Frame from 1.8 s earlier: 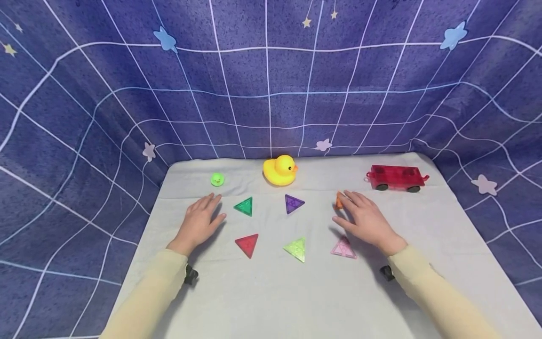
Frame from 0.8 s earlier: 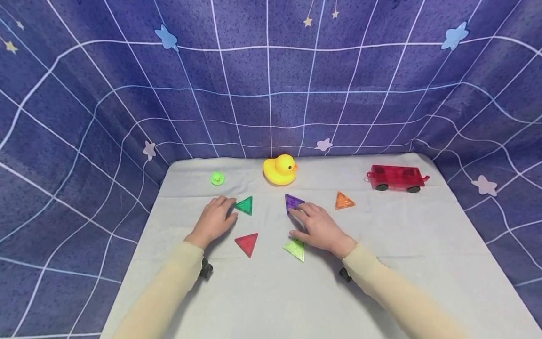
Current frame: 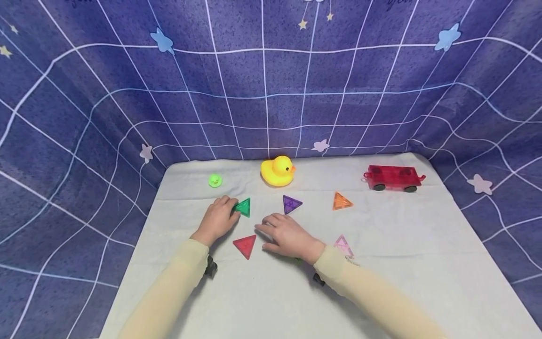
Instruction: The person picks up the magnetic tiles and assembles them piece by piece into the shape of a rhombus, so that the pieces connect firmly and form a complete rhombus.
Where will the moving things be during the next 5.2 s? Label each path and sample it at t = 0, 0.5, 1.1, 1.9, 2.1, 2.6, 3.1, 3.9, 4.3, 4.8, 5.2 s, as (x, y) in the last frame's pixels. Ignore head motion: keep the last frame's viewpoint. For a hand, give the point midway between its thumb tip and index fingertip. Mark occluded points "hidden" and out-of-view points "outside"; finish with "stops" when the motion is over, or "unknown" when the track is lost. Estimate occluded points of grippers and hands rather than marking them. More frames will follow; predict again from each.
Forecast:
red triangle tile: (246, 245) (244, 246) (243, 246) (244, 245) (246, 243) (250, 236) (253, 230) (254, 221) (253, 217) stops
right hand: (254, 237) (240, 249) (239, 251) (241, 250) (243, 247) (246, 239) (249, 233) (250, 225) (250, 222) (248, 220) (247, 219)

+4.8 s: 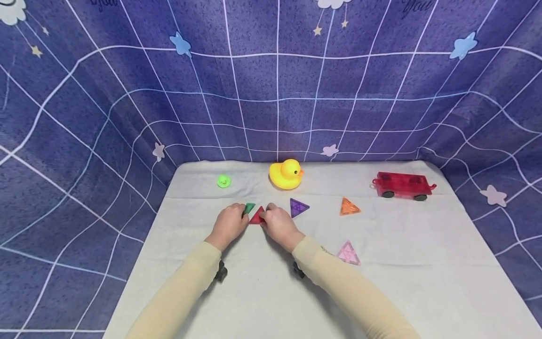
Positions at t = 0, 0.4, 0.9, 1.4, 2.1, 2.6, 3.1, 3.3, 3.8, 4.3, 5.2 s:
right hand: (256, 221) (255, 220) (254, 219) (255, 219) (255, 219) (257, 218) (275, 208) (285, 205) (295, 206) stops

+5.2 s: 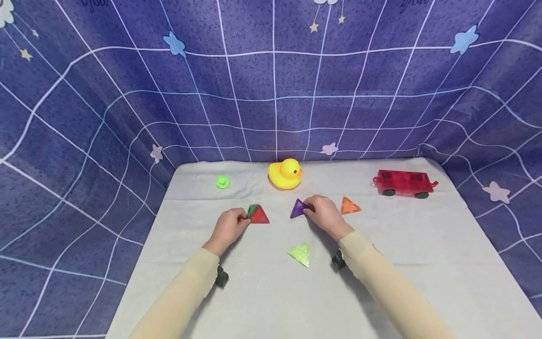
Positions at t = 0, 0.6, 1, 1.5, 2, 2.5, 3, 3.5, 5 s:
purple triangle tile: (299, 209) (293, 210) (286, 210) (278, 211) (272, 211) (267, 210) (265, 210) stops
right hand: (298, 208) (293, 212) (286, 214) (277, 218) (270, 220) (266, 220) (263, 219) stops

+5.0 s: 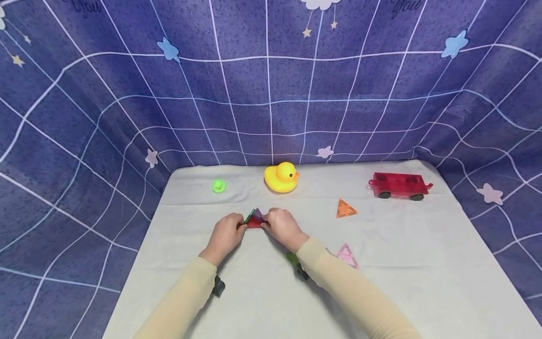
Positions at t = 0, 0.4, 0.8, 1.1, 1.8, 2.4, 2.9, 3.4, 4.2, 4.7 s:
left hand: (239, 226) (238, 226) (239, 227) (238, 227) (252, 238) (274, 244) (283, 252) (286, 258) stops
right hand: (256, 223) (257, 224) (257, 223) (262, 220) (292, 213) (316, 210) (331, 209) (335, 211) stops

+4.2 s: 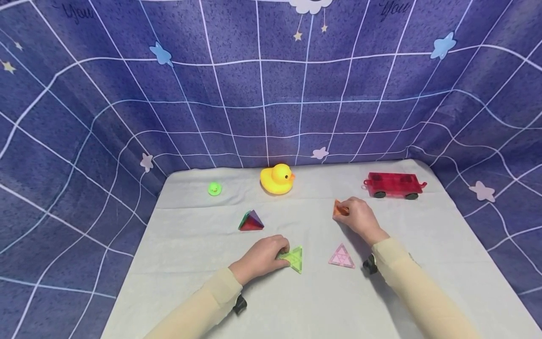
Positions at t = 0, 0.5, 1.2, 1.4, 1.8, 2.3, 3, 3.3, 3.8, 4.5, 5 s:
lime green triangle tile: (294, 259) (294, 259) (292, 256) (291, 252) (290, 247) (290, 240) (290, 229) (289, 227) stops
orange triangle tile: (340, 210) (339, 210) (339, 210) (337, 211) (333, 213) (325, 217) (313, 224) (309, 226) (301, 228) stops
left hand: (283, 260) (283, 259) (281, 255) (280, 251) (278, 247) (277, 242) (276, 234) (276, 233) (278, 232) (282, 232) (283, 233)
right hand: (330, 212) (331, 212) (331, 212) (328, 213) (324, 215) (316, 217) (304, 225) (299, 227) (291, 229) stops

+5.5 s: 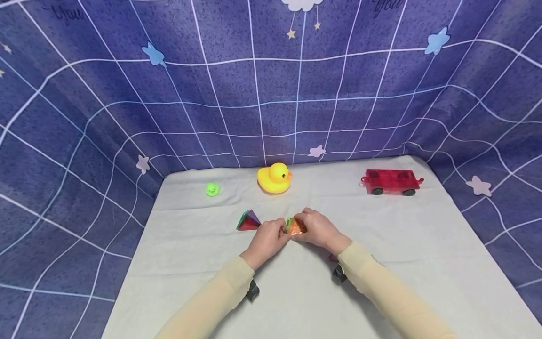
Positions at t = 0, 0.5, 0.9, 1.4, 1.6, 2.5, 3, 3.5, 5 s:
pink triangle tile: (332, 257) (332, 257) (332, 257) (332, 257) (332, 257) (342, 253) (341, 253) (337, 250) (319, 224)
right hand: (287, 230) (289, 230) (299, 231) (312, 235) (317, 238) (333, 252) (334, 252) (331, 248) (316, 226)

